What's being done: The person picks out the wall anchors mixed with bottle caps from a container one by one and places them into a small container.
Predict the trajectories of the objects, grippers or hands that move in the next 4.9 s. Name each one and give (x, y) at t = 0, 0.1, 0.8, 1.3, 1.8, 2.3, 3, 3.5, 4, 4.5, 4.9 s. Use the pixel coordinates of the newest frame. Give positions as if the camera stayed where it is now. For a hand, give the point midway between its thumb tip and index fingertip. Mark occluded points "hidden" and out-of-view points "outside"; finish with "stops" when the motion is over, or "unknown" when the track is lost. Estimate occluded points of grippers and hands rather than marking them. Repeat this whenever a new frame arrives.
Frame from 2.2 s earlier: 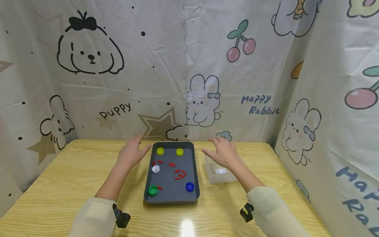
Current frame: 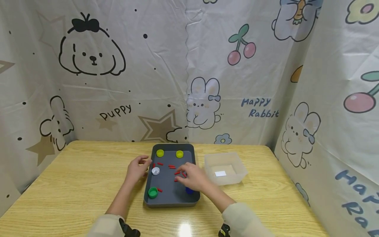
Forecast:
red wall anchor: (160, 190) (160, 190) (160, 190) (160, 190) (159, 190) (160, 189) (167, 178) (176, 171) (185, 166) (195, 159) (206, 158)
right hand: (176, 175) (174, 176) (166, 183) (161, 187) (160, 189) (162, 187) (169, 177) (177, 171) (186, 165) (197, 160) (207, 158)

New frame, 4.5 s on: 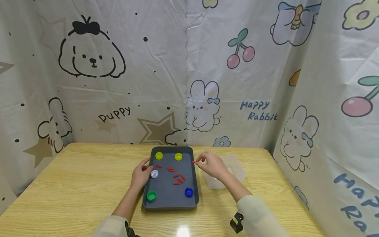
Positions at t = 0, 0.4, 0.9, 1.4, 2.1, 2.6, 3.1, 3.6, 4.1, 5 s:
red wall anchor: (194, 162) (205, 160) (212, 161) (215, 162) (216, 163) (218, 169) stops
right hand: (196, 162) (206, 161) (213, 162) (216, 162) (218, 163) (218, 162) (213, 163) (204, 163) (194, 167) (181, 178)

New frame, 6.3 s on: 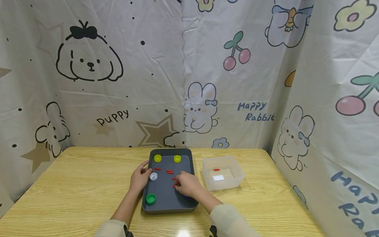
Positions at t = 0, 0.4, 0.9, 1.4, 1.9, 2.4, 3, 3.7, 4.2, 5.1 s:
red wall anchor: (175, 186) (174, 186) (176, 178) (185, 172) (194, 167) (203, 165) (211, 166) (214, 169) (215, 169) (213, 176)
right hand: (176, 185) (175, 183) (178, 178) (185, 171) (194, 166) (203, 165) (210, 166) (214, 169) stops

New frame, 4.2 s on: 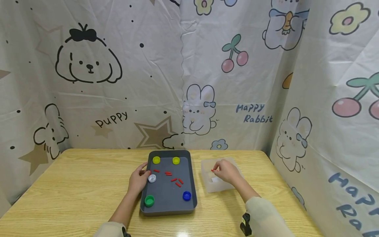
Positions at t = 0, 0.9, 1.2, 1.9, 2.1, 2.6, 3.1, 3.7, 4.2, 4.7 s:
right hand: (213, 170) (212, 169) (208, 168) (195, 169) (191, 171) (182, 177) (175, 181) (174, 182) (176, 184) (176, 185)

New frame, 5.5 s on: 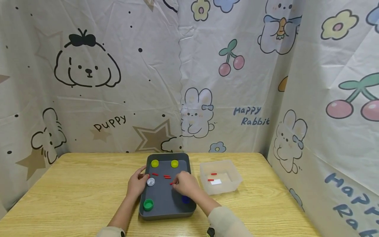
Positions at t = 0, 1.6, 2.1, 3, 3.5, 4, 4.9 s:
red wall anchor: (174, 185) (197, 170) (207, 169) (216, 172) (218, 174) (214, 178) (214, 178)
right hand: (175, 184) (196, 170) (205, 170) (216, 172) (218, 173) (217, 170) (202, 168)

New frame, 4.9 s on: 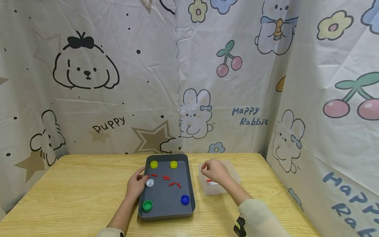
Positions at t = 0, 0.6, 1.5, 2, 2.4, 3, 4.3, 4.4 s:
right hand: (201, 169) (191, 172) (181, 180) (179, 183) (177, 182) (173, 183) stops

